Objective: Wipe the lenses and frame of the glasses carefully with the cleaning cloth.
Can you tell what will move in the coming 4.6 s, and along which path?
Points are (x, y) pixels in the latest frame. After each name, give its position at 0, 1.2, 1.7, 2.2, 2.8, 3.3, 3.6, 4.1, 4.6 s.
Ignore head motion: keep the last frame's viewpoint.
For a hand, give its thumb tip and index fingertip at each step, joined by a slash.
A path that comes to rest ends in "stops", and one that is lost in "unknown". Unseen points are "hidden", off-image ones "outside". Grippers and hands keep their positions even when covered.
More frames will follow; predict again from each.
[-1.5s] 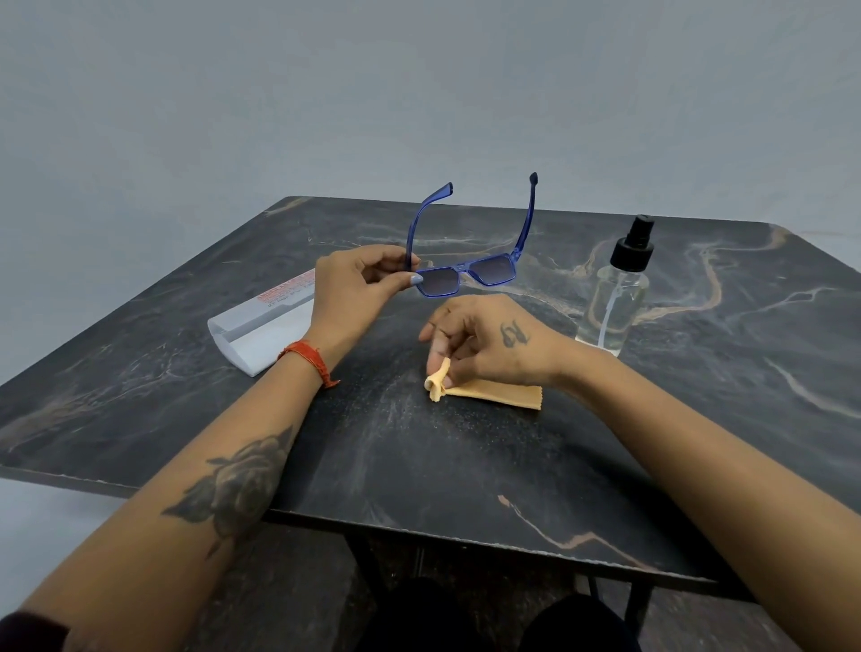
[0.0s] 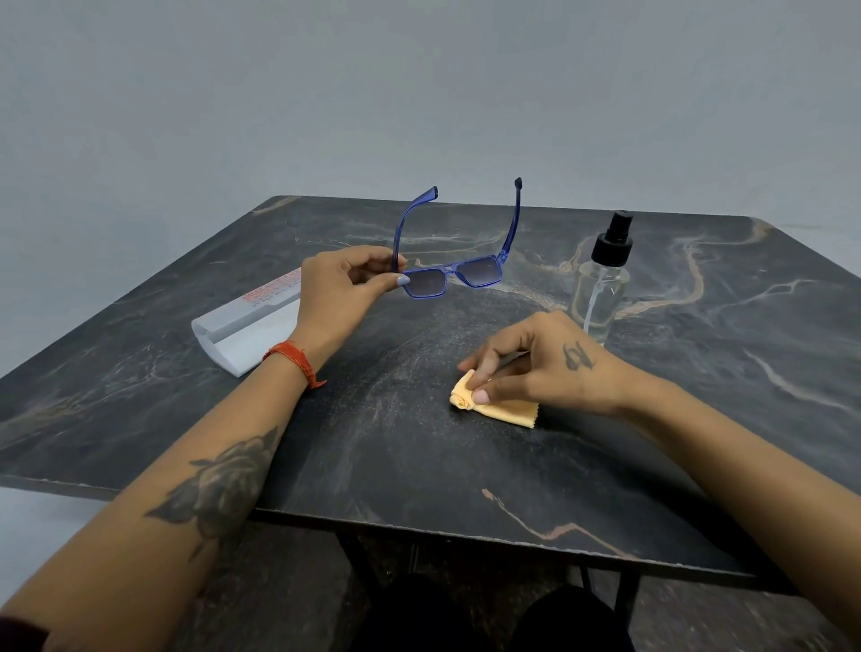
yellow cleaning cloth: (495, 403) (483, 351) (492, 337) (474, 296) (443, 294) (453, 297) (439, 294) (448, 290) (450, 303)
left hand: (405, 275)/(402, 256) (407, 276)/(405, 255) (411, 277)/(411, 255) (419, 283)/(418, 259) (420, 301)/(419, 282) (423, 306)/(423, 281) (425, 304)/(422, 280) stops
right hand: (472, 398)/(469, 387) (487, 353)/(481, 339) (486, 350)/(479, 313) (472, 306)/(460, 281) (450, 304)/(447, 282) (472, 312)/(460, 293) (450, 307)/(443, 289) (466, 305)/(458, 292) (465, 312)/(456, 301)

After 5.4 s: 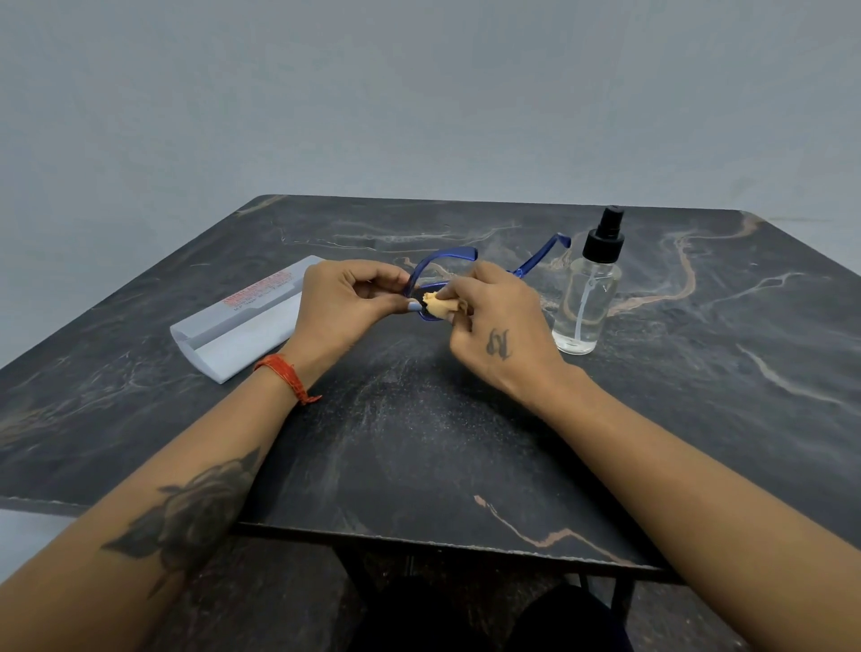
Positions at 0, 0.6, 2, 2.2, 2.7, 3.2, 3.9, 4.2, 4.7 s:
right hand: (458, 310)/(444, 301) (433, 311)/(430, 297) (457, 305)/(445, 289) (443, 300)/(435, 289) (462, 302)/(449, 287) (453, 308)/(431, 297) (442, 304)/(426, 290) (459, 308)/(440, 292) (439, 301)/(428, 288)

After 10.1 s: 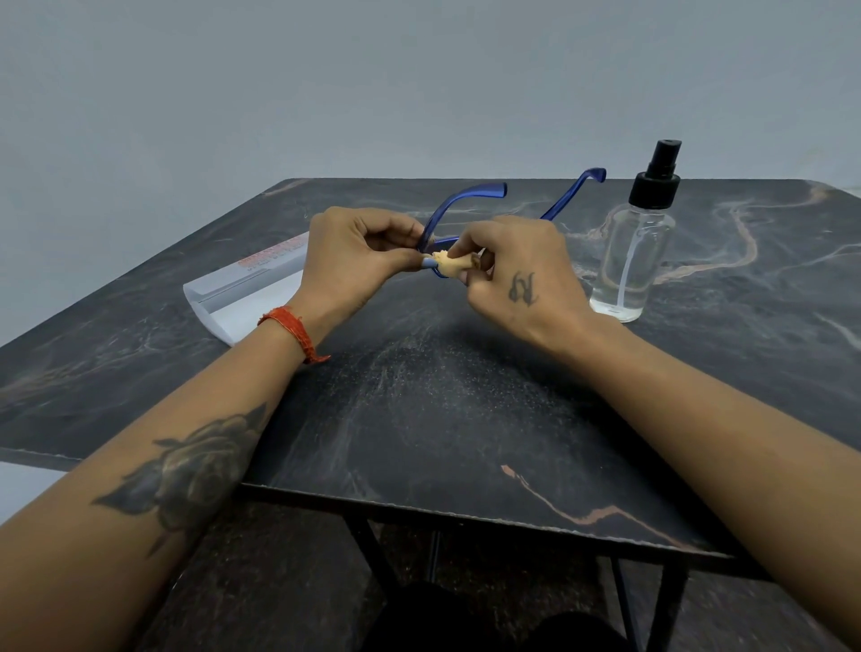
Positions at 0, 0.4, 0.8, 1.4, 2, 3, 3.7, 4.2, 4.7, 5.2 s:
blue-framed sunglasses: (457, 229) (462, 214) (461, 234) (472, 214) (476, 232) (482, 215) (482, 215) (474, 222) (468, 220) (466, 221)
yellow cleaning cloth: (453, 263) (455, 248) (457, 265) (449, 253) (451, 255) (455, 255) (454, 239) (458, 251) (453, 256) (446, 249)
left hand: (430, 260)/(428, 227) (433, 260)/(432, 227) (427, 260)/(428, 229) (430, 254)/(431, 224) (435, 253)/(430, 221) (423, 242)/(421, 213) (428, 246)/(428, 215) (425, 245)/(426, 217) (428, 246)/(424, 221) (434, 249)/(429, 229)
right hand: (465, 266)/(453, 256) (471, 250)/(460, 234) (471, 268)/(457, 257) (458, 256)/(440, 243) (466, 256)/(457, 251) (454, 248)/(462, 248) (458, 237)/(460, 229) (487, 257)/(469, 248) (478, 258)/(463, 253) (474, 255)/(460, 243)

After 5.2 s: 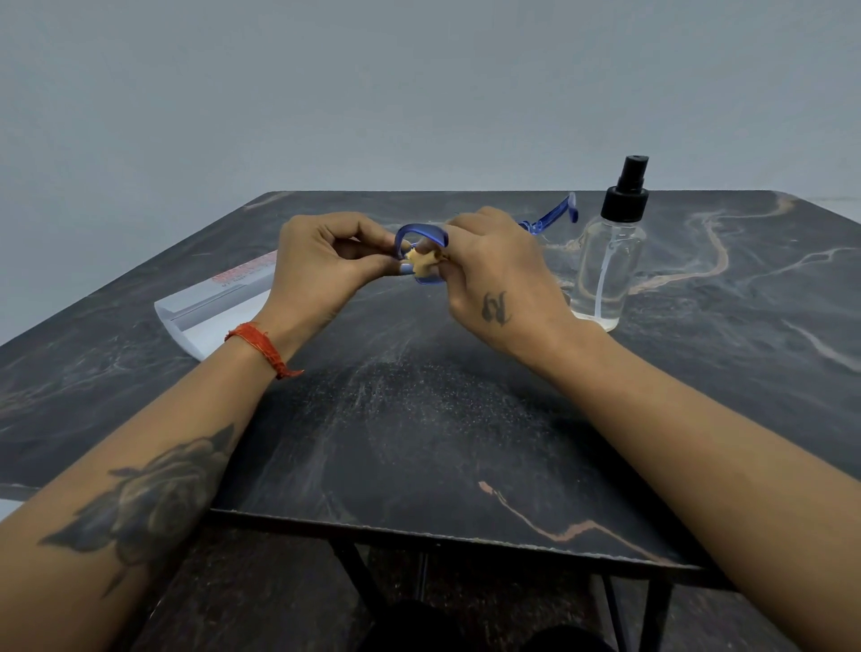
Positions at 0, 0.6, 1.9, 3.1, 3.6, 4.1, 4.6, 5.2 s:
blue-framed sunglasses: (441, 235) (447, 233) (450, 247) (453, 235) (460, 228) (452, 237) (451, 230) (450, 224)
yellow cleaning cloth: (422, 262) (436, 280) (428, 278) (432, 269) (443, 254) (436, 276) (475, 241) (486, 217)
left hand: (411, 262)/(404, 243) (418, 273)/(413, 248) (406, 262)/(404, 240) (404, 260)/(404, 234) (410, 265)/(408, 241) (404, 259)/(404, 229) (403, 251)/(393, 235) (394, 242)/(383, 221)
right hand: (451, 268)/(436, 256) (453, 278)/(432, 274) (427, 274)/(427, 274) (431, 267)/(432, 264) (443, 244)/(451, 242) (434, 269)/(434, 268) (480, 233)/(485, 247) (494, 216)/(492, 207)

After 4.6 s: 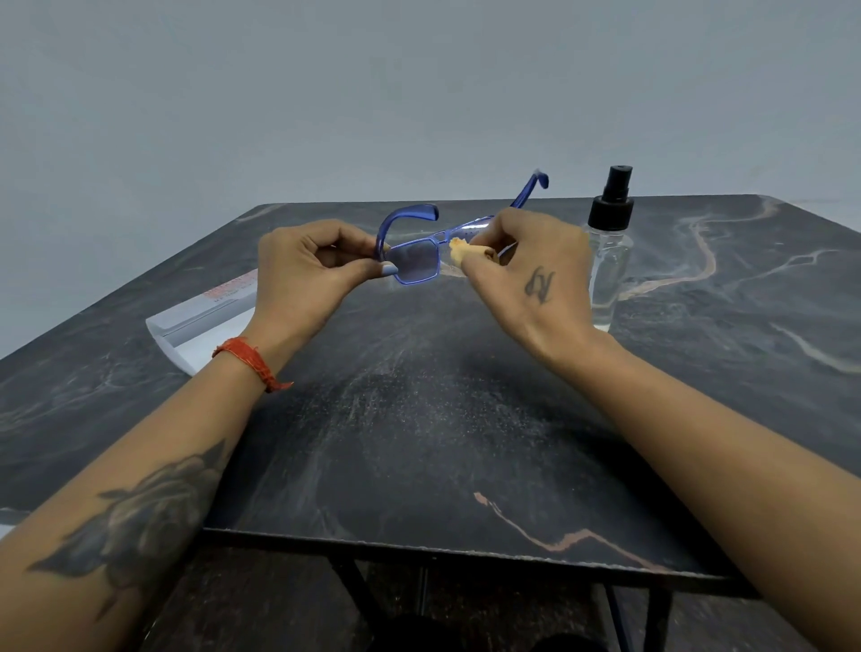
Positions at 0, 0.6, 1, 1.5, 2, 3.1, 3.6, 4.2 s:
blue-framed sunglasses: (443, 241) (441, 235) (434, 238) (430, 232) (412, 267) (417, 254) (421, 251) (430, 248)
yellow cleaning cloth: (467, 251) (476, 228) (453, 217) (412, 257) (419, 256) (408, 277) (436, 264) (418, 284)
left hand: (396, 263)/(385, 247) (386, 253)/(376, 233) (384, 255)/(383, 248) (384, 265)/(396, 260) (385, 275)/(391, 272) (390, 272)/(398, 273) (384, 269)/(387, 270) (385, 268)/(394, 268)
right hand: (471, 243)/(477, 257) (484, 226)/(482, 217) (463, 226)/(463, 208) (433, 263)/(409, 243) (434, 259)/(424, 251) (423, 281)/(415, 274) (453, 273)/(439, 260) (432, 287)/(425, 285)

